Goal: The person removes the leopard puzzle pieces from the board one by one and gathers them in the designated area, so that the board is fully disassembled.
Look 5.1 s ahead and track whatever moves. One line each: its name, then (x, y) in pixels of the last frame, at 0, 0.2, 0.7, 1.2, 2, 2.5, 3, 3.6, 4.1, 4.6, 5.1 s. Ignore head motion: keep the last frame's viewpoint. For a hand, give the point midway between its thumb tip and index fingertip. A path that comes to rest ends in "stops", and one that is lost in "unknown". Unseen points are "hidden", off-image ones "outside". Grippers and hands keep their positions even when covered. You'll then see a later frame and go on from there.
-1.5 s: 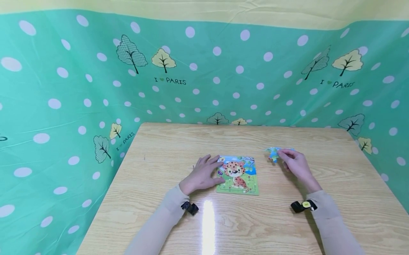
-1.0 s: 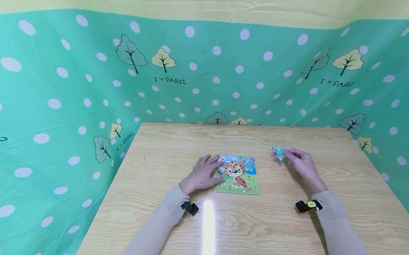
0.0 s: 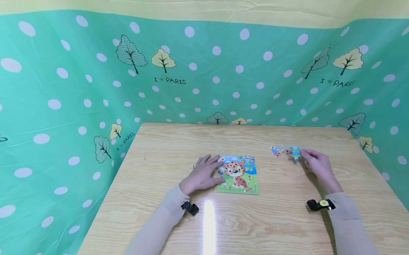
blue-green corner puzzle piece: (294, 153) (298, 153) (305, 152) stops
right hand: (299, 151) (303, 151) (310, 151) (316, 152) (315, 152) (312, 150) (299, 149) (284, 152) (277, 154) (269, 155) (255, 158)

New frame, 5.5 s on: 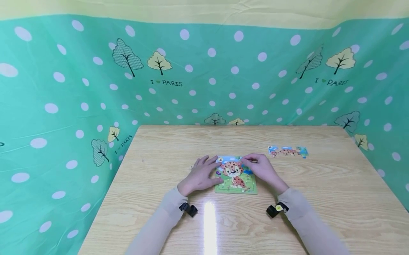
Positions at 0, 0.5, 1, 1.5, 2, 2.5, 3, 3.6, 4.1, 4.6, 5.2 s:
right hand: (240, 161) (230, 162) (224, 167) (222, 173) (223, 173) (224, 169) (226, 169) (226, 169) (227, 168) stops

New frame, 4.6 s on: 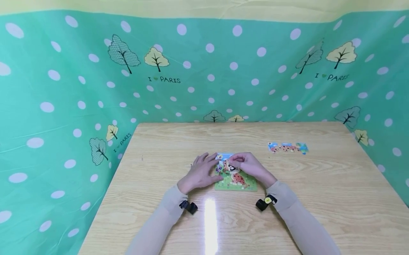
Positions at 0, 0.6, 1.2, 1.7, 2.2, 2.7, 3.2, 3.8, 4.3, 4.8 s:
edge puzzle piece with leopard cheek: (223, 167) (224, 167) (227, 169) (231, 167) (239, 165) (246, 162) (251, 161) (260, 162) (273, 160) (277, 160)
right hand: (227, 163) (228, 164) (228, 165) (233, 161) (241, 159) (248, 157) (255, 156) (263, 156) (276, 153) (280, 154)

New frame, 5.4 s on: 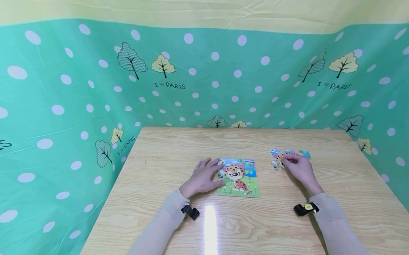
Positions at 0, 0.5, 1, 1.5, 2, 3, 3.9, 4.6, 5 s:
right hand: (282, 159) (282, 157) (275, 158) (267, 160) (260, 160) (245, 164) (232, 172) (233, 173) (234, 170)

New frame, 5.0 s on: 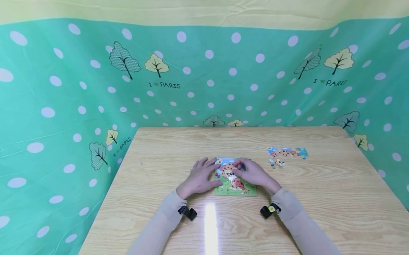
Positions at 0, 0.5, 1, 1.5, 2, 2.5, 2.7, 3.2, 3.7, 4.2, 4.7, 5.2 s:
puzzle piece with leopard face: (232, 173) (233, 173) (232, 173) (232, 171) (235, 169) (238, 167) (238, 167) (243, 167) (248, 166) (254, 165) (260, 165) (266, 164)
right hand: (231, 170) (233, 168) (233, 170) (234, 168) (236, 164) (240, 162) (241, 162) (245, 163) (251, 162) (256, 162) (262, 161) (270, 159)

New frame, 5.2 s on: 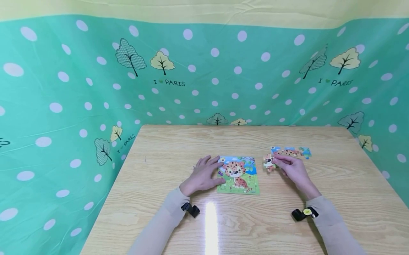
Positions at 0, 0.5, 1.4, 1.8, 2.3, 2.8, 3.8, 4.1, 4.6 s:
puzzle piece with leopard face: (270, 163) (283, 157) (296, 165) (294, 164) (293, 163) (293, 163) (289, 163) hidden hidden
right hand: (273, 158) (287, 153) (300, 160) (299, 160) (297, 161) (298, 160) (287, 158) (280, 160) (270, 163)

